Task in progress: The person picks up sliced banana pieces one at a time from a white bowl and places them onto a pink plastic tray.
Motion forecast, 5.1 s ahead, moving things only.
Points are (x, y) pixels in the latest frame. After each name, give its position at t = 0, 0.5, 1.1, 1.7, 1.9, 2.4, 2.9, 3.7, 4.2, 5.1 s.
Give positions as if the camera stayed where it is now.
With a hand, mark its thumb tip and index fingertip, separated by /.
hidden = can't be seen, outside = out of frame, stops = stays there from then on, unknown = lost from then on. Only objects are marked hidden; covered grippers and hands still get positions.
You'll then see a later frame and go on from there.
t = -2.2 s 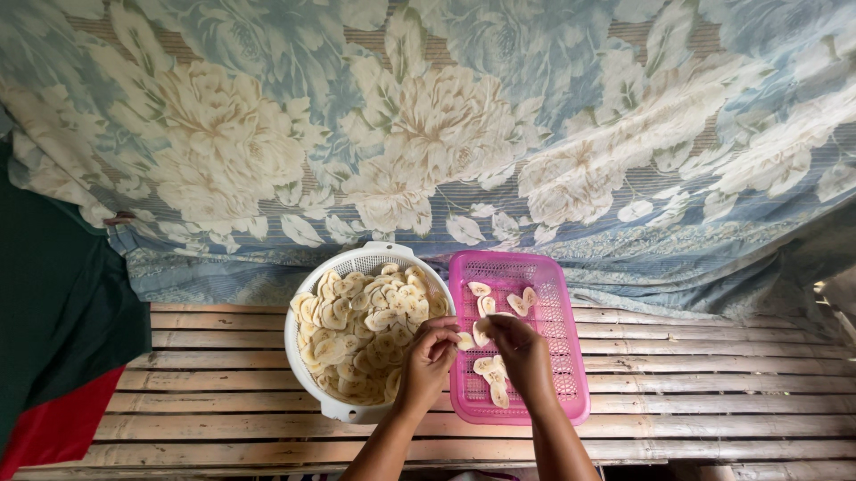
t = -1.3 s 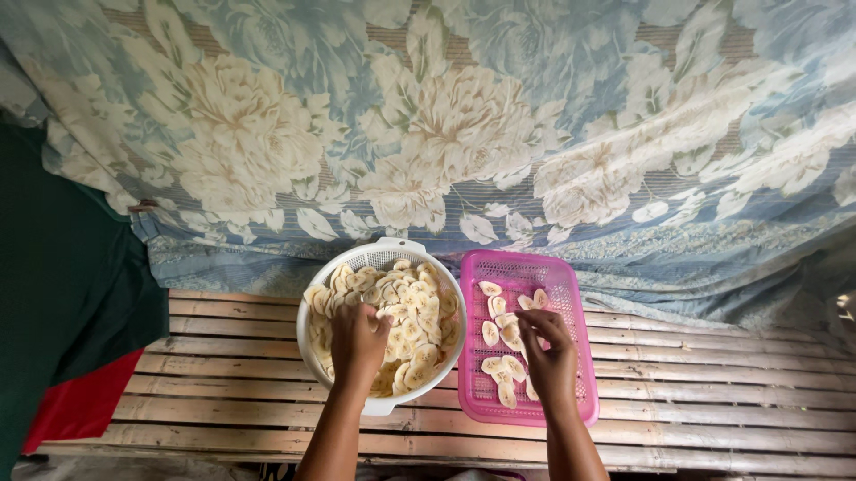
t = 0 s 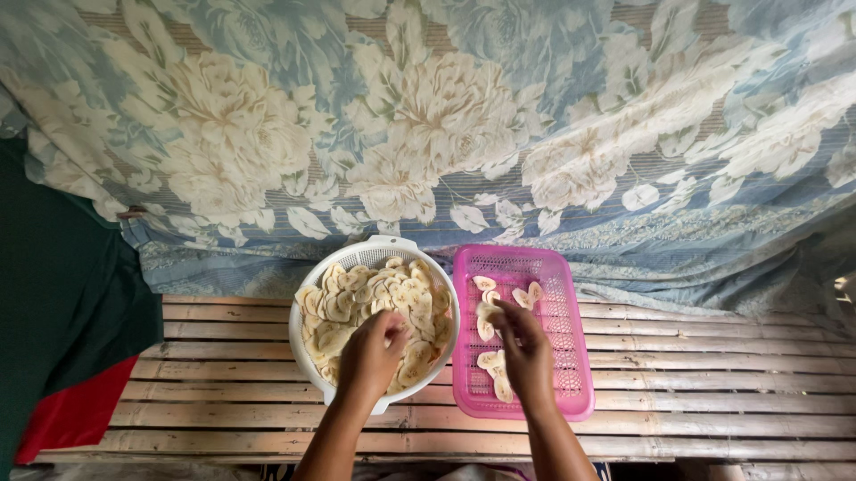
small clump of banana slices: hidden (403, 352) (444, 327) (452, 337) (453, 344) (476, 324) (468, 314) (471, 317) (469, 322) (465, 324)
left hand: (409, 340)/(401, 333) (416, 356)/(413, 352) (434, 328)/(438, 313) (445, 339)/(448, 321) (446, 340)/(451, 320) (464, 316)/(472, 310) (470, 315)/(473, 311) (465, 319)/(469, 288) (476, 322)/(473, 292) (463, 316)/(467, 306)
right hand: (497, 323)/(493, 304) (467, 345)/(461, 329) (452, 343)/(452, 321) (478, 322)/(474, 321) (515, 291)/(509, 290) (517, 299)/(508, 303) (532, 267)/(528, 263) (520, 301)/(524, 275) (483, 331)/(476, 311) (529, 293)/(522, 283)

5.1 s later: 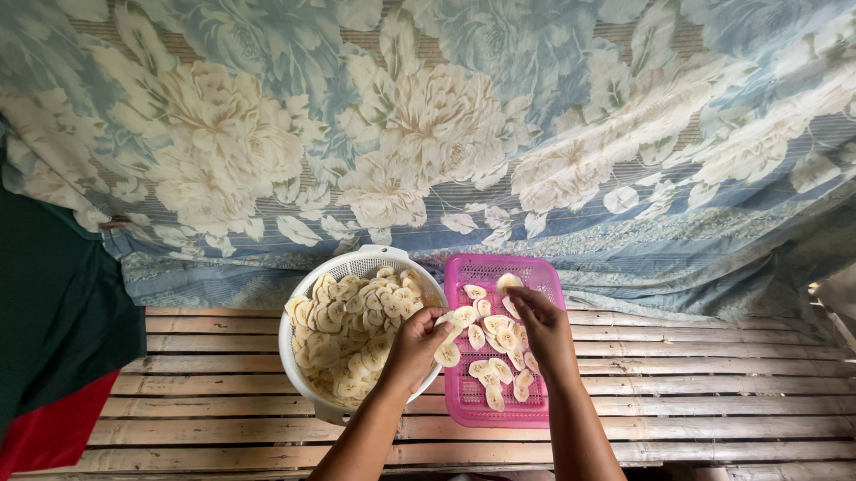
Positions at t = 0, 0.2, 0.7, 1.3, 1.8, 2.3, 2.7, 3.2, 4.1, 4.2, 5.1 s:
small clump of banana slices: (453, 333) (457, 337) (453, 336) (458, 335) (441, 321) (417, 300) (451, 315) hidden hidden hidden hidden
thin stack of banana slices: hidden hidden hidden hidden hidden hidden hidden hidden (457, 330) (459, 329) (459, 310)
left hand: (451, 325)/(455, 314) (457, 329)/(462, 320) (446, 323)/(456, 312) (455, 321)/(460, 312) (429, 302)/(438, 294) (412, 297)/(417, 287) (454, 311)/(456, 297) (427, 329)/(434, 313) (447, 329)/(453, 327) (445, 326)/(451, 326) (447, 312)/(451, 310)
right hand: (516, 301)/(508, 290) (486, 315)/(481, 304) (507, 302)/(503, 299) (467, 333)/(471, 324) (489, 317)/(492, 308) (483, 316)/(475, 313) (469, 314)/(465, 306) (509, 305)/(504, 299) (455, 339)/(460, 308) (455, 340)/(461, 317) (494, 302)/(495, 278)

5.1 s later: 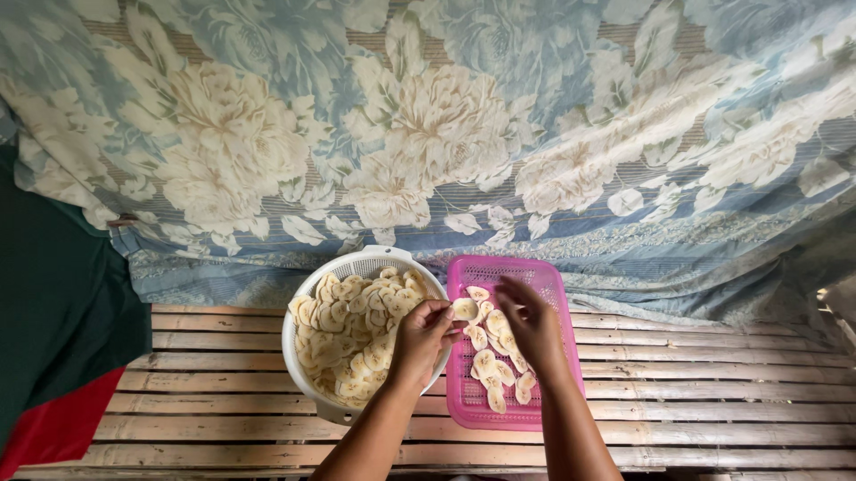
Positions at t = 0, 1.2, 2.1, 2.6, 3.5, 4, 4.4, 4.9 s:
large clump of banana slices: hidden hidden (365, 280) (413, 316) (417, 320) (414, 322) (393, 320) (412, 313)
left hand: (451, 312)/(456, 310) (389, 281)/(369, 273) (385, 286)/(379, 270) (394, 310)/(401, 290) (423, 317)/(420, 298) (424, 320)/(422, 308) (401, 308)/(399, 293) (422, 323)/(417, 302)
right hand: (499, 303)/(500, 279) (521, 301)/(517, 285) (476, 323)/(471, 311) (447, 321)/(439, 308) (448, 330)/(442, 314) (447, 331)/(435, 320) (450, 343)/(437, 335) (434, 323)/(438, 302)

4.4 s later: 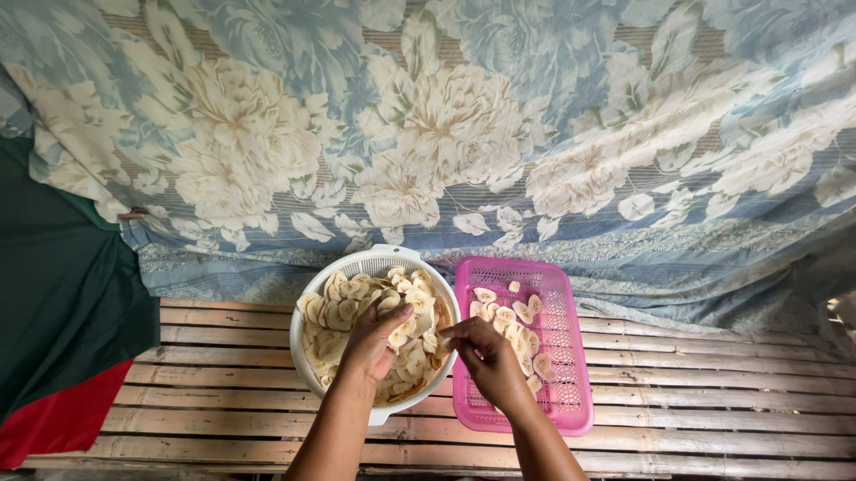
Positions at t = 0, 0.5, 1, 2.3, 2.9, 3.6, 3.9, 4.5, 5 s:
large clump of banana slices: (400, 319) (419, 313) (429, 321) (448, 316) (454, 316) (454, 319) (448, 318) (455, 324) (461, 331)
left hand: (408, 308)/(406, 293) (428, 324)/(424, 302) (438, 320)/(435, 303) (459, 320)/(451, 300) (442, 334)/(450, 289) (443, 344)/(451, 291) (438, 326)/(441, 287) (457, 332)/(452, 298) (456, 336)/(453, 301)
right hand: (456, 344)/(444, 335) (441, 324)/(445, 303) (502, 302)/(499, 302) (505, 301)/(503, 288) (491, 325)/(488, 308) (456, 354)/(461, 336) (490, 344)/(491, 331) (478, 341)/(471, 328) (514, 316)/(511, 298)

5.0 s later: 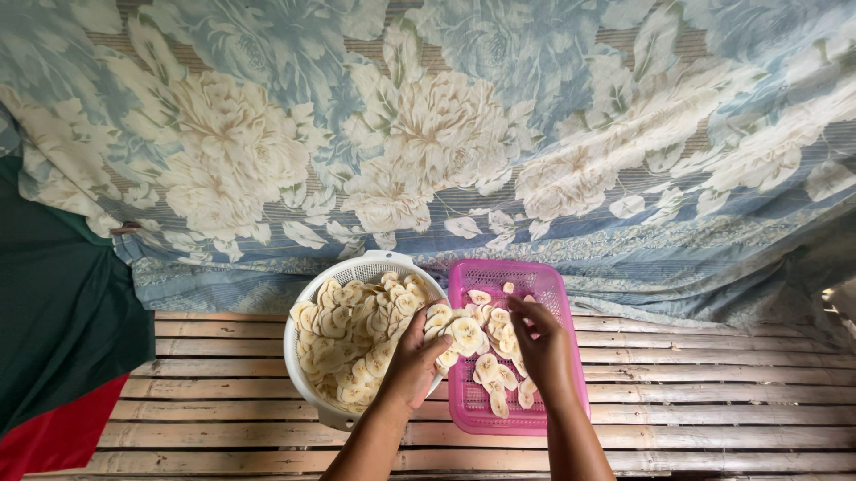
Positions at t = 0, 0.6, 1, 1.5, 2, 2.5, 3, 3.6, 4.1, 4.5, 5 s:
left hand: (450, 339)/(446, 303) (445, 336)/(446, 306) (456, 335)/(451, 307) (441, 336)/(445, 295) (448, 348)/(446, 298) (445, 349)/(448, 302) (453, 345)/(447, 303) (450, 340)/(443, 299) (446, 335)/(443, 304) (457, 340)/(464, 320) (467, 349)/(473, 329)
right hand: (507, 316)/(504, 299) (511, 326)/(508, 320) (489, 325)/(489, 309) (525, 292)/(533, 283) (457, 339)/(453, 320) (465, 347)/(462, 337) (473, 344)/(474, 319) (508, 320)/(516, 312) (514, 313)/(522, 304) (484, 327)/(482, 317) (474, 329)/(468, 323)

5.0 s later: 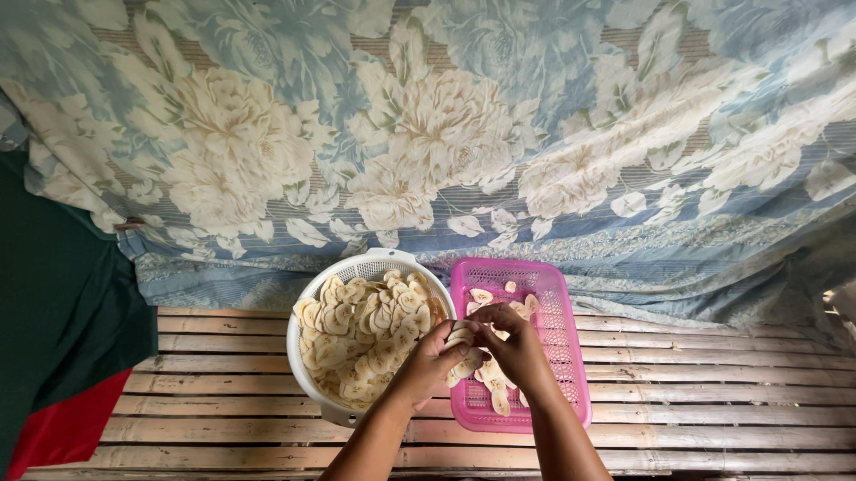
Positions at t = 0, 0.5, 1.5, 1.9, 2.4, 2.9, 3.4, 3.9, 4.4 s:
large clump of banana slices: (461, 346) (443, 328) (448, 322) (441, 320) (453, 329) (447, 325) (451, 307) (449, 309) (479, 331)
left hand: (468, 347)/(475, 327) (440, 330)/(437, 293) (451, 334)/(431, 292) (438, 323)/(435, 305) (445, 323)/(449, 315) (436, 319)/(440, 309) (443, 312)/(444, 298) (443, 318)/(445, 307) (471, 336)/(471, 329)
right hand: (475, 327)/(470, 321) (501, 316)/(499, 313) (485, 336)/(488, 314) (506, 293)/(505, 289) (462, 336)/(463, 324) (479, 340)/(485, 340) (456, 334)/(464, 315) (521, 294)/(527, 278) (495, 314)/(489, 313)

